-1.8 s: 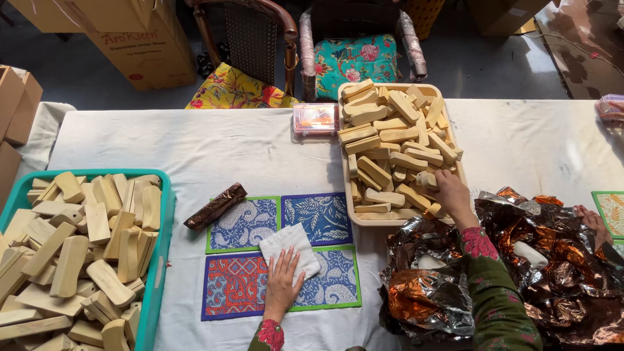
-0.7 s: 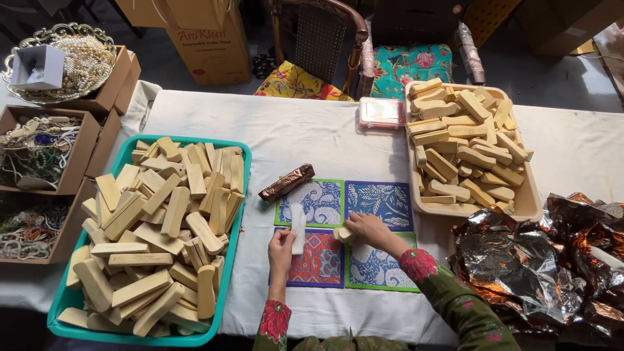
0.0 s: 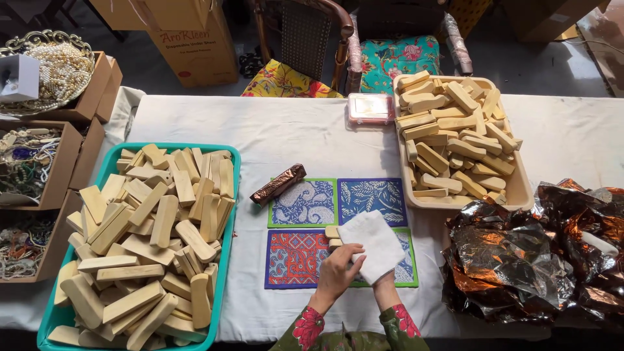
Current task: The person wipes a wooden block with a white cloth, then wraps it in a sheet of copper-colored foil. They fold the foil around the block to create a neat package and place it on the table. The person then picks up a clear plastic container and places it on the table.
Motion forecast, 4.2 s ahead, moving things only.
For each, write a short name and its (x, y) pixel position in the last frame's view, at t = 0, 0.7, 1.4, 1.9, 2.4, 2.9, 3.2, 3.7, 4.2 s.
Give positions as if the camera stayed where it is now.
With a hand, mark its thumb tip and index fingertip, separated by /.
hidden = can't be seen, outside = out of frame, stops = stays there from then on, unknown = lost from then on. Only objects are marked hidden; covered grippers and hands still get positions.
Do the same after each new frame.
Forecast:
white cloth: (372, 245) (392, 233) (377, 237) (383, 242) (362, 243) (330, 233) (324, 229) (327, 226) (333, 227)
pale wooden block: (335, 243) (331, 232) (343, 229) (345, 230) (333, 238) hidden hidden hidden hidden
left hand: (364, 258)/(360, 251) (326, 243)/(321, 234) (336, 241)/(331, 231) (338, 245)/(333, 234) (341, 248)/(334, 236) (325, 250)/(321, 240) (324, 251)/(321, 240) (324, 241)/(325, 234) (317, 240)/(315, 232)
right hand: (388, 245)/(373, 237) (415, 231)/(386, 217) (380, 227)/(379, 215) (386, 223)/(374, 207) (367, 219)/(347, 214) (377, 223)/(359, 221) (327, 251)/(337, 240) (332, 253)/(338, 248) (364, 242)/(367, 241)

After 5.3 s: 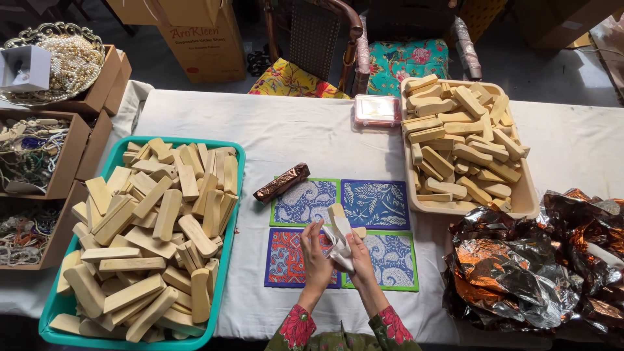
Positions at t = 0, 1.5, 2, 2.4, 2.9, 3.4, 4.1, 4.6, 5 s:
white cloth: (339, 246) (352, 227) (341, 244) (360, 226) (363, 225) (348, 239) (354, 230) (359, 231) (362, 227)
pale wooden block: (340, 223) (357, 242) (341, 227) (344, 230) (357, 232) (335, 225) (351, 244) (341, 233) (363, 244)
left hand: (339, 250)/(323, 221) (353, 259)/(359, 244) (345, 251)/(312, 212) (339, 230)/(335, 220) (360, 257)/(346, 237) (345, 233)/(324, 207) (358, 260)/(347, 233) (338, 234)/(332, 215) (365, 274)/(368, 264)
right hand: (350, 234)/(342, 226) (364, 226)/(351, 221) (347, 236)/(339, 229) (369, 224)/(359, 220) (374, 222)/(356, 217) (354, 234)/(345, 229) (361, 232)/(348, 227) (361, 231)/(356, 226) (373, 228)/(361, 229)

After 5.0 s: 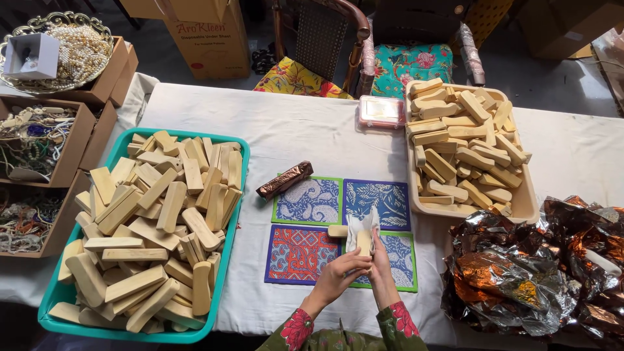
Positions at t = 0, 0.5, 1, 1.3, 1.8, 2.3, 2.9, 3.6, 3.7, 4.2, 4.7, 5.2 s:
white cloth: (363, 228) (342, 240) (362, 229) (363, 223) (353, 235) (380, 225) (367, 237) (363, 232) (357, 232) (375, 233) (364, 227) (343, 241)
pale wooden block: (364, 245) (344, 227) (346, 231) (358, 242) (335, 229) (370, 248) (362, 225) (348, 224) stops
pale wooden block: (339, 231) (339, 231) (339, 231) (339, 231) (339, 231) (339, 231) (348, 229) (314, 221) (332, 222) (349, 224) (370, 250) (351, 235)
left hand: (365, 274)/(369, 264) (348, 258)/(328, 218) (343, 245)/(335, 234) (356, 262)/(353, 243) (346, 246)/(328, 210) (365, 265)/(360, 252) (349, 253)/(338, 221) (306, 232)/(304, 225) (321, 233)/(320, 224) (331, 234)/(331, 223) (362, 266)/(362, 246) (341, 250)/(321, 211)
right hand: (373, 229)/(362, 230) (349, 241)/(343, 236) (371, 231)/(362, 223) (371, 227)/(361, 222) (356, 237)/(350, 235) (391, 229)/(378, 222) (373, 234)/(365, 232) (382, 228)/(367, 223) (380, 229)/(360, 222) (389, 232)/(375, 221) (379, 225)/(363, 219) (348, 236)/(342, 232)

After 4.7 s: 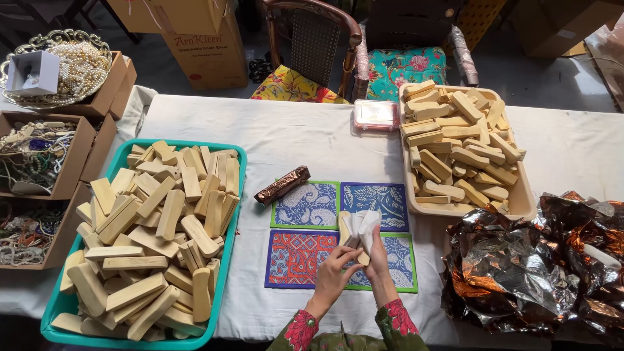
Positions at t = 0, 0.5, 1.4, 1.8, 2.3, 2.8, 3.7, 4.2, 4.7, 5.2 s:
white cloth: (364, 229) (344, 244) (346, 239) (355, 237) (356, 232) (353, 245) (369, 236) (338, 246) (364, 237) (336, 243)
pale wooden block: (360, 249) (345, 235) (336, 226) (344, 240) (355, 250) (338, 230) (365, 248) (335, 241) hidden hidden
left hand: (362, 267)/(362, 248) (341, 252)/(320, 214) (345, 254)/(318, 224) (346, 246)/(343, 229) (357, 269)/(353, 247) (342, 242)/(323, 213) (358, 269)/(351, 250) (331, 257)/(326, 220) (353, 259)/(346, 252) (345, 263)/(316, 230)
right hand: (379, 227)/(362, 221) (348, 238)/(343, 235) (352, 237)/(346, 231) (360, 234)/(353, 230) (366, 232)/(349, 226) (361, 236)/(350, 234) (380, 233)/(367, 232) (341, 246)/(338, 237) (377, 234)/(364, 232) (350, 242)/(338, 237)

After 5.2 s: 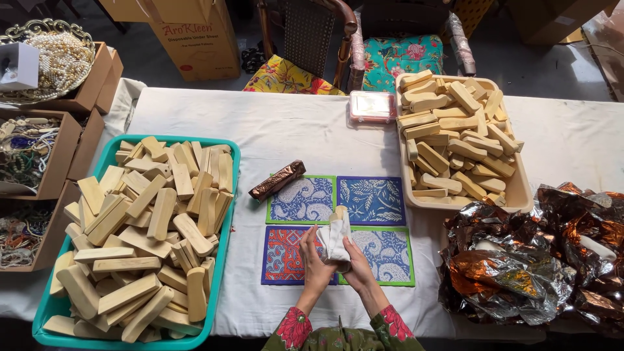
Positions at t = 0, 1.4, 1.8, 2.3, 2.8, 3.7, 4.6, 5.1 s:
white cloth: (334, 239) (434, 193) stops
pale wooden block: (341, 214) (341, 221) (335, 236) (348, 234) (340, 237) (341, 231) stops
pale wooden block: hidden (318, 248) (310, 247) (345, 239) (341, 243) (341, 237) stops
copper and silver foil sheet: (503, 272) (503, 272) (503, 272) (503, 272) (503, 272) (503, 272) (503, 272) (516, 267)
left hand: (344, 259)/(314, 226) (309, 242)/(324, 238) (306, 242)/(307, 235) (350, 243)/(341, 216) (334, 254)/(329, 231) (324, 241)/(328, 223) (329, 245)/(321, 220) (381, 224)/(378, 218)
right hand: (348, 238)/(336, 233) (334, 234)/(355, 209) (346, 242)/(337, 224) (370, 234)/(374, 222) (351, 249)/(348, 225) (355, 242)/(350, 221) (361, 243)/(365, 218) (502, 270)/(508, 265)

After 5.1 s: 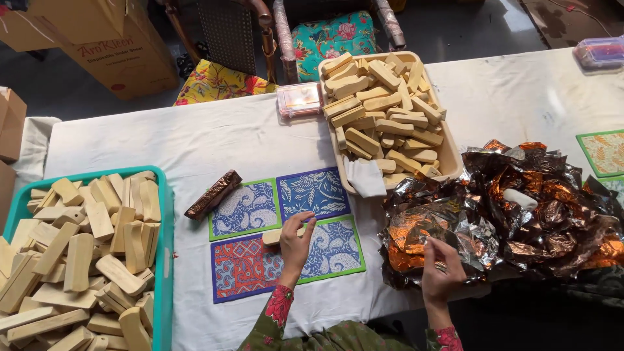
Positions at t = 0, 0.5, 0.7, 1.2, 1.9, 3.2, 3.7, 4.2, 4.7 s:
pale wooden block: (278, 236) (278, 236) (278, 236) (278, 236) (278, 236) hidden (323, 219) (292, 233) (289, 239)
pale wooden block: (278, 241) (278, 241) (278, 241) (278, 241) (278, 241) hidden (318, 224) (290, 239) (289, 246)
copper and silver foil sheet: (436, 239) (443, 268) (440, 287) (439, 272) (413, 215) (245, 217) (272, 224) (280, 219) (282, 221)
left hand: (314, 220)/(311, 215) (423, 274)/(421, 264) (427, 273)/(424, 271) (426, 249)/(435, 241) (353, 250)/(353, 231) (252, 263)/(246, 242) (284, 262)/(281, 241) (279, 256)/(276, 247) (276, 255)/(278, 234)
right hand: (429, 243)/(433, 237) (459, 267)/(451, 251) (477, 285)/(460, 278) (480, 280)/(476, 277) (437, 223)/(436, 220) (294, 242)/(286, 222) (320, 234)/(329, 215) (293, 249)/(295, 228) (291, 251)/(290, 232)

